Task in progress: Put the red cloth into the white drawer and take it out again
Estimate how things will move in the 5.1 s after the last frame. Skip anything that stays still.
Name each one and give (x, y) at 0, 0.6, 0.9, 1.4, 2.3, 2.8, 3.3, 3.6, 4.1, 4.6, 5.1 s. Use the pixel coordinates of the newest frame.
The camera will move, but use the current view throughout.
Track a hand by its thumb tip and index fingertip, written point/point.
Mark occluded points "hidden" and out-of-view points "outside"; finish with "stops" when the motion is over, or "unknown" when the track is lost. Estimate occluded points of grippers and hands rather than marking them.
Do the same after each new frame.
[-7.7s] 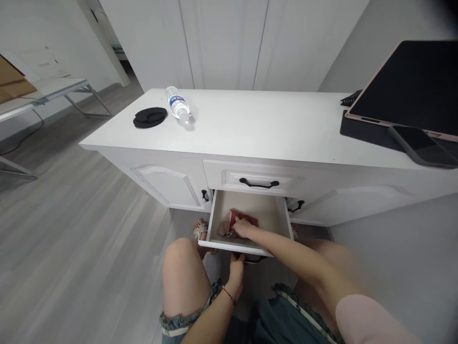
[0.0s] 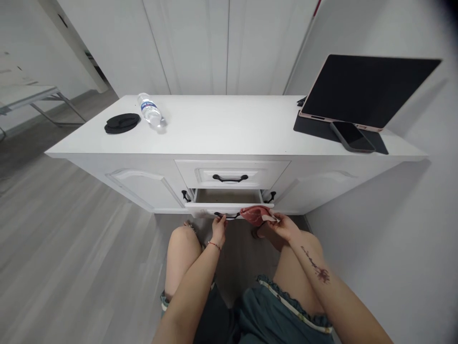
red cloth with white lettering: (257, 215) (269, 217) (261, 218) (247, 223) (253, 257) (256, 277) (238, 280) (231, 281) (235, 279) (237, 284) (236, 288)
white drawer with black handle: (228, 210) (228, 205) (229, 199) stops
left hand: (227, 214)/(222, 219) (227, 208)/(223, 211) (227, 201)/(223, 203) (227, 196)/(223, 200) (223, 268)/(219, 264) (223, 268)/(234, 275) (225, 281)/(227, 270) (222, 279)/(226, 269) (225, 276)/(228, 268) (227, 280)/(226, 271) (224, 286)/(223, 274)
right hand: (272, 216)/(271, 210) (281, 218)/(283, 214) (272, 218)/(274, 214) (255, 219)/(257, 217) (268, 247)/(263, 244) (262, 269)/(253, 265) unknown

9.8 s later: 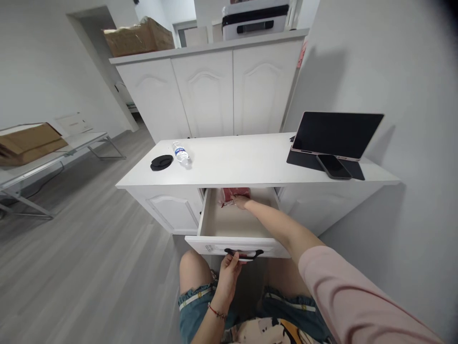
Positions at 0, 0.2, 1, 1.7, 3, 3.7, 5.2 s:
red cloth with white lettering: hidden (240, 196) (255, 214) (236, 225) (241, 202) (298, 199) (211, 224)
white drawer with black handle: (243, 246) (243, 246) (244, 246) (243, 247) (243, 247) (243, 238) (243, 227)
left hand: (238, 253)/(239, 259) (239, 252)/(238, 261) (239, 253)/(238, 260) (239, 253)/(240, 259) (238, 253)/(239, 260) (239, 244)/(239, 250) (232, 241)/(236, 241)

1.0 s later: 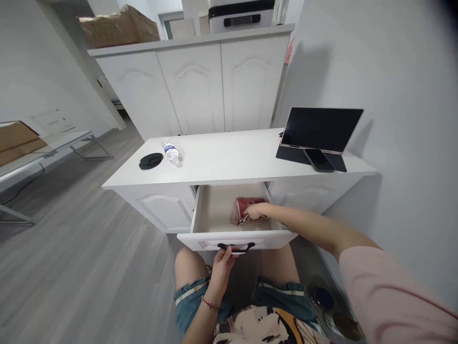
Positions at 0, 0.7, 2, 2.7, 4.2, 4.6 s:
red cloth with white lettering: (247, 209) (228, 220) (233, 197) (285, 192) (203, 221) (226, 222)
white drawer with black handle: (236, 240) (235, 241) (235, 241) (235, 233) (235, 222) (236, 222)
left hand: (231, 247)/(231, 254) (231, 247)/(232, 252) (231, 247)/(231, 254) (231, 238)/(232, 244) (224, 236)/(228, 236) (225, 237)/(227, 236)
right hand: (255, 219)/(248, 221) (233, 240)/(227, 240) (221, 205)/(223, 203) (294, 193)/(291, 187) (201, 238)/(189, 237) unknown

